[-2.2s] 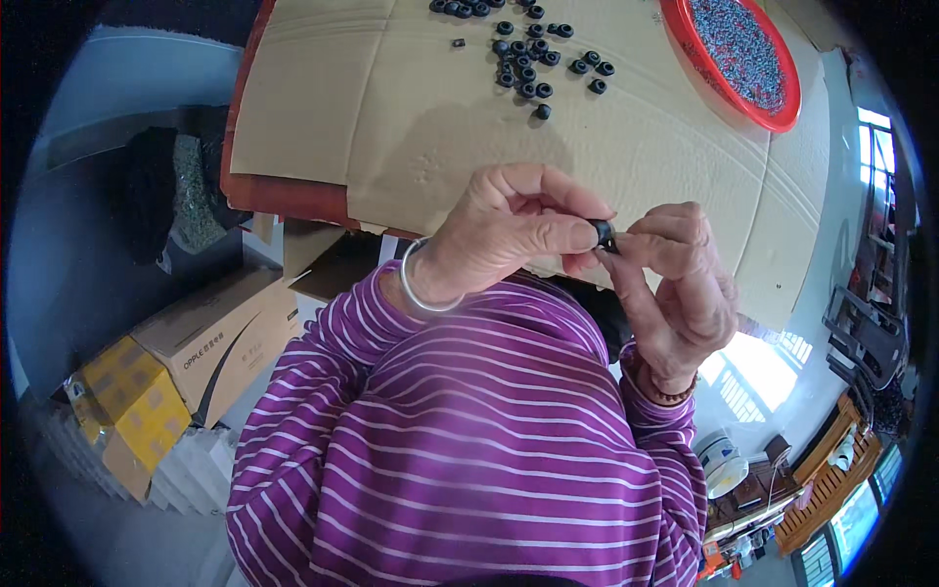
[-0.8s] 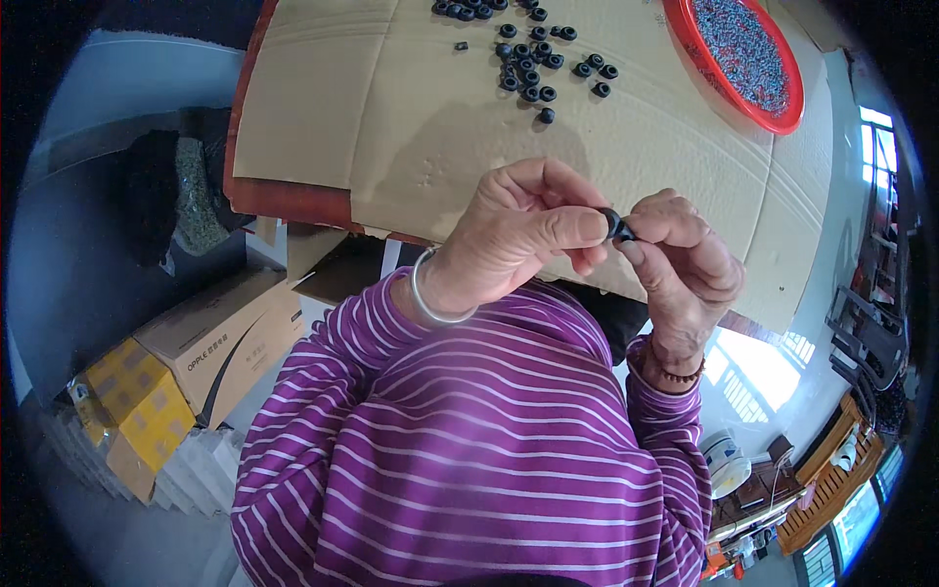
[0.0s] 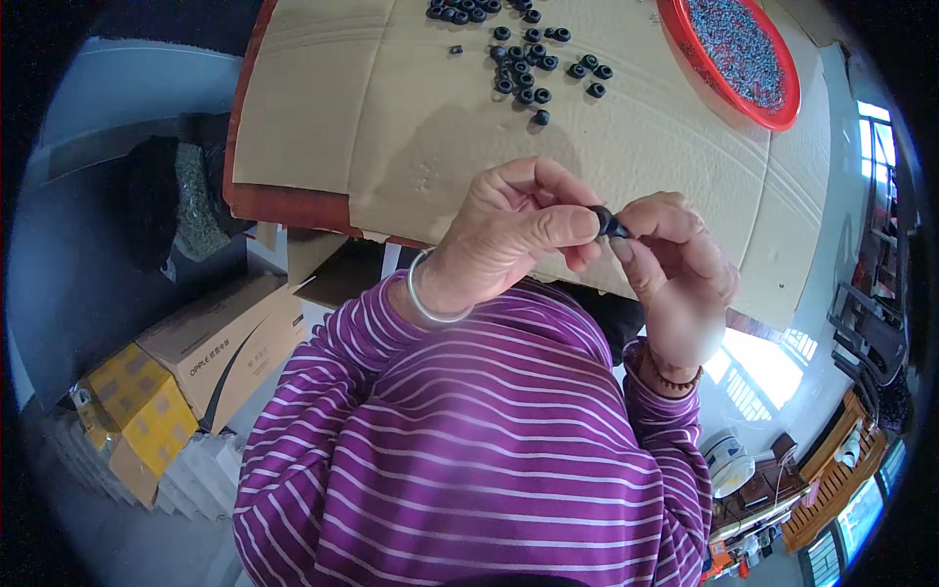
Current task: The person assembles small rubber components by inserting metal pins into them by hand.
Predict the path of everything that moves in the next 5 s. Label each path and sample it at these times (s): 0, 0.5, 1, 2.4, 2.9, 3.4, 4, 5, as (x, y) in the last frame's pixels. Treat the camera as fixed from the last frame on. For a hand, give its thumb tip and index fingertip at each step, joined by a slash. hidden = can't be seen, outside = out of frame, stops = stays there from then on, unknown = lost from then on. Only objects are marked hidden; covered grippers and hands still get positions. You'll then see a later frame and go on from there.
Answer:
black rubber cap: (600, 220) (596, 217) (592, 213) (619, 237) (619, 238) (613, 236) (603, 236) (544, 358)
small black plug: (618, 229) (640, 235) (629, 178) (656, 240) (643, 247) (627, 247) (616, 245) hidden
left hand: (577, 220)/(592, 207) (567, 210)/(580, 195) (573, 206)/(580, 201) (594, 226)/(599, 219) (595, 228)/(600, 221) (590, 231)/(600, 212) (591, 234)/(594, 218) (540, 360)/(561, 315)
right hand: (612, 249)/(629, 234) (642, 252)/(641, 224) (635, 188)/(641, 178) (661, 251)/(663, 230) (645, 261)/(651, 242) (618, 257)/(648, 249) (617, 254)/(637, 243) (549, 386)/(545, 343)

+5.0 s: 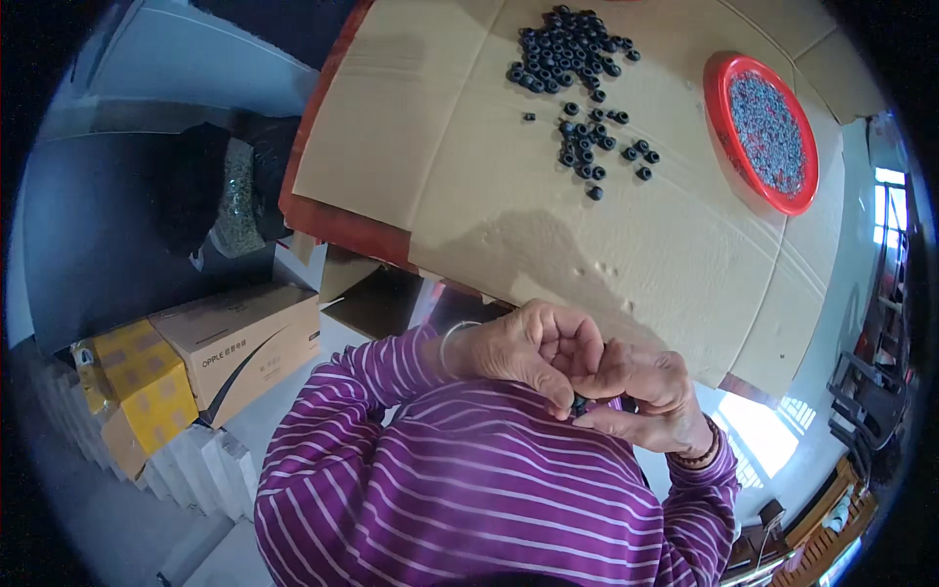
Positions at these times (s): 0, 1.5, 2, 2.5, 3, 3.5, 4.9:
black rubber cap: (577, 402) (477, 82) stops
black-framed eyeglasses: hidden outside outside (549, 325) (604, 347) (601, 348) (648, 549)
left hand: (573, 403)/(594, 367) outside outside (503, 329)/(518, 322) (519, 337)/(529, 352) (521, 316)/(538, 334) outside
right hand: (579, 425)/(581, 389) (635, 242)/(633, 228) (634, 245)/(631, 228) (575, 358)/(583, 327) (681, 375)/(670, 343) (660, 427)/(681, 386) outside/(748, 584)

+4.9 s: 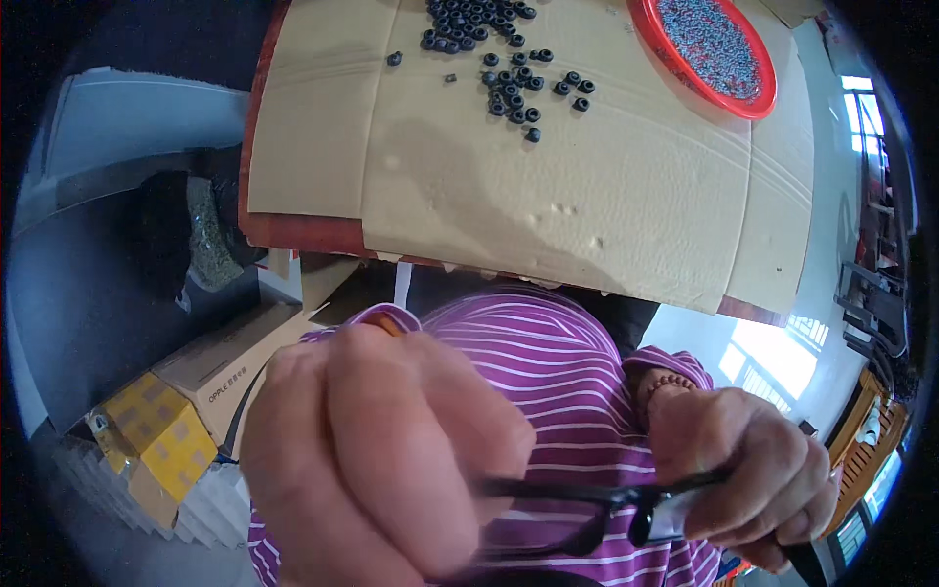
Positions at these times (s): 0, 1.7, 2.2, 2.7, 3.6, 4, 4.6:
small black plug: (450, 78) (450, 78) (450, 78) (450, 78) (482, 135) (497, 163) (546, 164)
left hand: outside (383, 440)/(360, 464) (420, 354)/(411, 372) (441, 182)/(440, 165) (456, 95)/(455, 87) (492, 165)/(493, 153) (544, 178)/(543, 159)
right hand: (756, 566)/(775, 537) (810, 561)/(803, 541) unknown

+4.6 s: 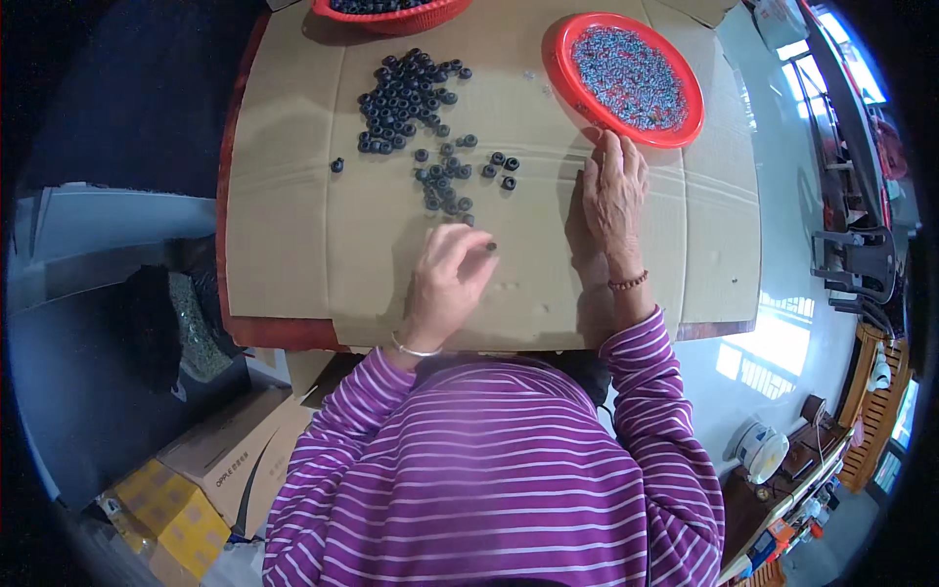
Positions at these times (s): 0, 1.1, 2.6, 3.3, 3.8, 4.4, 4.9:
black-framed eyeglasses: hidden hidden hidden (532, 351) (447, 357) (225, 143) (230, 125)
bunch of metal pins: hidden (582, 114) (573, 183) stops
left hand: (490, 258)/(486, 243) (575, 102)/(581, 94) (381, 254)/(378, 236) (489, 333)/(521, 319) (445, 390)/(452, 355) (236, 155)/(208, 148) (255, 159)/(222, 146)
right hand: (593, 164)/(610, 130) (568, 140)/(602, 109) (796, 548)/(844, 524) (585, 374)/(586, 356) (480, 363)/(465, 338) (580, 268)/(581, 242) (604, 214)/(606, 188)

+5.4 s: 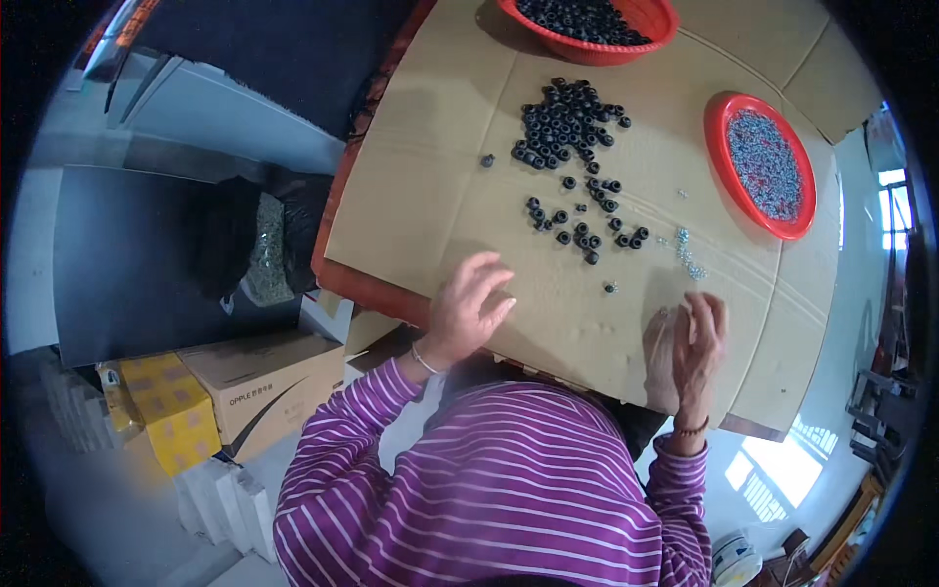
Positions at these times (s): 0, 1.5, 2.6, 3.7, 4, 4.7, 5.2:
small black plug: (609, 288) (589, 250) (679, 291) stops
black rubber cap: (591, 257) (591, 257) (585, 285) (619, 336) (618, 351) (600, 356) (608, 350)
small metal pin: hidden hidden (641, 314) (625, 343) (624, 356) (618, 357) (613, 358)
left hand: (508, 303)/(506, 275) (588, 255)/(591, 243) (571, 288)/(584, 273) (604, 327)/(620, 314) (605, 344)/(618, 331) (590, 351)/(598, 343) (591, 343)/(600, 334)
right hand: (687, 312)/(689, 295) (629, 279)/(633, 268) (646, 323)/(652, 305) (628, 354)/(634, 350) (620, 362)/(630, 359) (605, 364)/(612, 344) (609, 370)/(622, 359)

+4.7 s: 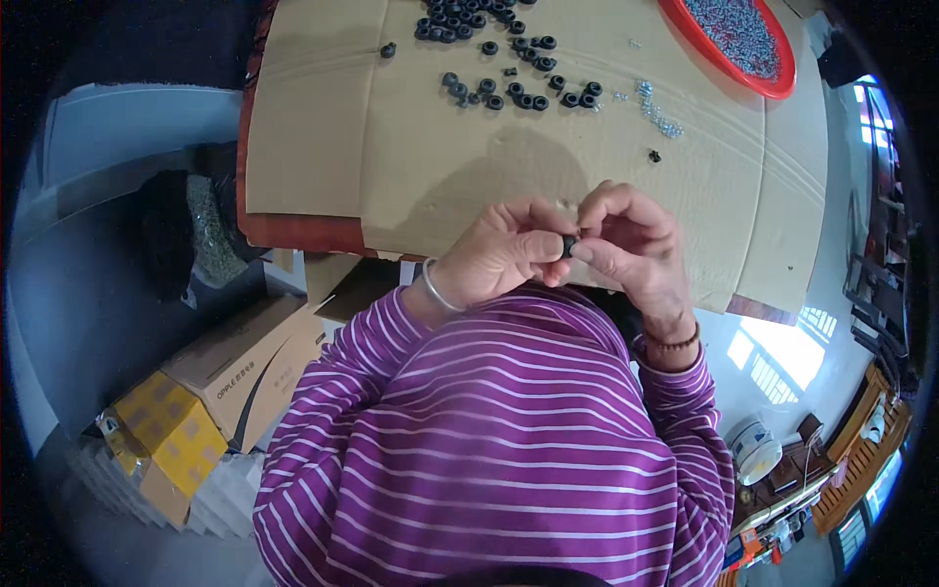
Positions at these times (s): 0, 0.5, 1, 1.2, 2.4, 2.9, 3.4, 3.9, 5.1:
black rubber cap: (568, 245) (575, 237) (568, 279) (545, 266) (551, 214) (601, 232) (601, 227) (600, 229) (594, 238)
small black plug: (509, 70) (509, 70) (509, 70) (509, 70) (631, 194) (645, 232) (619, 231) (620, 239) (609, 248)
left hand: (554, 242)/(562, 230) (551, 231)/(560, 218) (558, 280)/(558, 271) (537, 269)/(546, 257) (533, 213)/(545, 195) (579, 227)/(598, 208) (578, 218)/(595, 203) (575, 220)/(592, 205) (574, 231)/(588, 213)
right hand: (576, 255)/(579, 229) (582, 261)/(596, 245) (573, 294)/(584, 269) (567, 267)/(573, 240) (640, 204)/(634, 183) (650, 237)/(643, 222) (625, 251)/(633, 242) (622, 253)/(654, 228) (611, 258)/(625, 240)

